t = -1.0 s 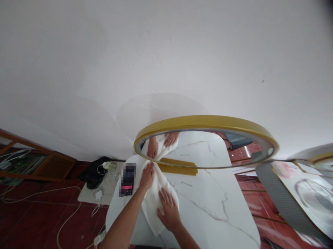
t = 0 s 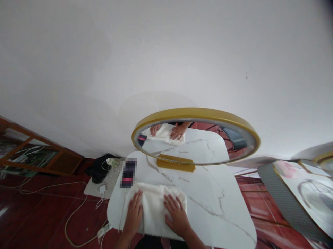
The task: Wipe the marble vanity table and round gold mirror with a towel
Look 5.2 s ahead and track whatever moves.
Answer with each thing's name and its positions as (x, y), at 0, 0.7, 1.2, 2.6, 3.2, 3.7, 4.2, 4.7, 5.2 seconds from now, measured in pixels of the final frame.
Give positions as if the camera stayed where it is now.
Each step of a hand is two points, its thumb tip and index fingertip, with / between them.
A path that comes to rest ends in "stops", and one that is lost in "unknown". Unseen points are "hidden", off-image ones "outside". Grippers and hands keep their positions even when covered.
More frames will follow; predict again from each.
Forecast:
white towel: (156, 209) (180, 201) (185, 188) (196, 186) (198, 184) (195, 185) (189, 186) (174, 182) (175, 183)
left hand: (140, 206)/(142, 193) (165, 199)/(166, 185) (177, 189)/(178, 183) (163, 179)/(166, 166) (164, 180)/(166, 165) (163, 180)/(166, 166) (157, 178)/(161, 165) (158, 178)/(159, 169) (157, 178)/(159, 169)
right hand: (168, 217)/(163, 203) (186, 209)/(187, 194) (180, 194)/(184, 181) (191, 179)/(191, 169) (196, 178)/(195, 167) (195, 182)/(188, 168) (189, 183)/(183, 168) (175, 182)/(166, 167) (175, 182)/(167, 167)

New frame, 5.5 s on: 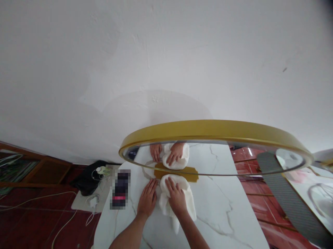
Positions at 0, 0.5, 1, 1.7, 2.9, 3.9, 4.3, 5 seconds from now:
white towel: (177, 199) (165, 193) (171, 193) (179, 198) (190, 201) (190, 201) (185, 199) (178, 198)
right hand: (176, 197)/(166, 179) (165, 186)/(158, 173) (168, 188)/(159, 175) (177, 195)/(167, 179) (190, 199)/(184, 179) (190, 199)/(183, 179) (182, 198)/(173, 179) (178, 196)/(169, 178)

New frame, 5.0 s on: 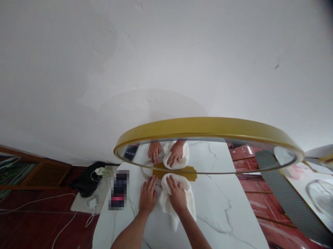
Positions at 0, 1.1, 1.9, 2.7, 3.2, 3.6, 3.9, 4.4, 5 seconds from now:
white towel: (176, 197) (175, 197) (200, 200) (201, 202) (206, 197) stops
left hand: (153, 190)/(157, 178) (153, 190)/(157, 178) (153, 190)/(157, 178) (181, 188)/(186, 179) (178, 189)/(185, 178) stops
right hand: (177, 196)/(168, 177) (175, 196)/(166, 177) (198, 197)/(192, 178) (199, 198)/(192, 178) (201, 192)/(194, 173) (203, 192)/(193, 173) (203, 195)/(193, 175) (204, 194)/(193, 175) (200, 191)/(194, 173)

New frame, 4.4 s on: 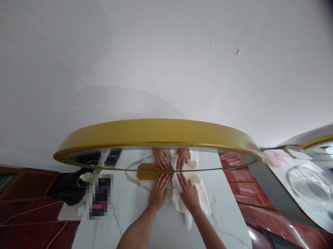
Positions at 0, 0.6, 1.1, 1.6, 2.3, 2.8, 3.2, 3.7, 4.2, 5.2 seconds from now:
white towel: (191, 196) (190, 196) (187, 199) (187, 199) (168, 197) (152, 196) (153, 197) (154, 197) (155, 198) (156, 200)
left hand: (163, 189)/(170, 177) (163, 190)/(170, 177) (163, 190)/(169, 177) (153, 189)/(158, 178) (136, 189)/(138, 177) stops
right hand: (189, 192)/(178, 173) (185, 189)/(178, 171) (186, 195)/(177, 175) (185, 195)/(176, 176) (167, 194)/(161, 175) (149, 191)/(143, 175) (150, 194)/(143, 177) (150, 195)/(144, 177) (151, 195)/(145, 178) (153, 196)/(146, 177)

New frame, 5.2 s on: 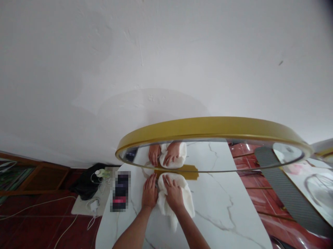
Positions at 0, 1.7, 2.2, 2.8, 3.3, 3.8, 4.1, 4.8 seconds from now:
white towel: (175, 198) (175, 198) (193, 199) (240, 203) (284, 167) (309, 175) (283, 172) (298, 179)
left hand: (154, 187)/(156, 175) (153, 187)/(156, 175) (152, 186)/(156, 175) (161, 185)/(166, 178) (188, 153)/(200, 124) (185, 153)/(199, 123) (188, 155)/(200, 124) (189, 156)/(199, 124)

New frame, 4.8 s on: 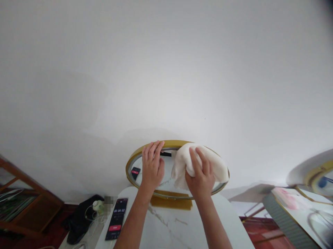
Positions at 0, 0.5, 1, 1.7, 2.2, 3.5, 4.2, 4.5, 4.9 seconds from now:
white towel: (199, 165) (203, 165) (197, 163) (196, 170) (203, 173) (208, 178) (200, 178) (199, 182) (201, 181)
left hand: (161, 157)/(163, 143) (159, 158)/(163, 143) (159, 158)/(163, 143) (159, 159)/(163, 144) (159, 159)/(163, 144) (160, 160)/(163, 144) (153, 163)/(154, 145) (152, 178)/(157, 164) (156, 182)/(163, 167)
right hand: (192, 166)/(191, 150) (196, 165)/(193, 149) (189, 164)/(185, 148) (188, 176)/(183, 161) (195, 176)/(190, 162) (201, 179)/(202, 167) (194, 181)/(189, 166) (193, 184)/(188, 171) (195, 184)/(191, 171)

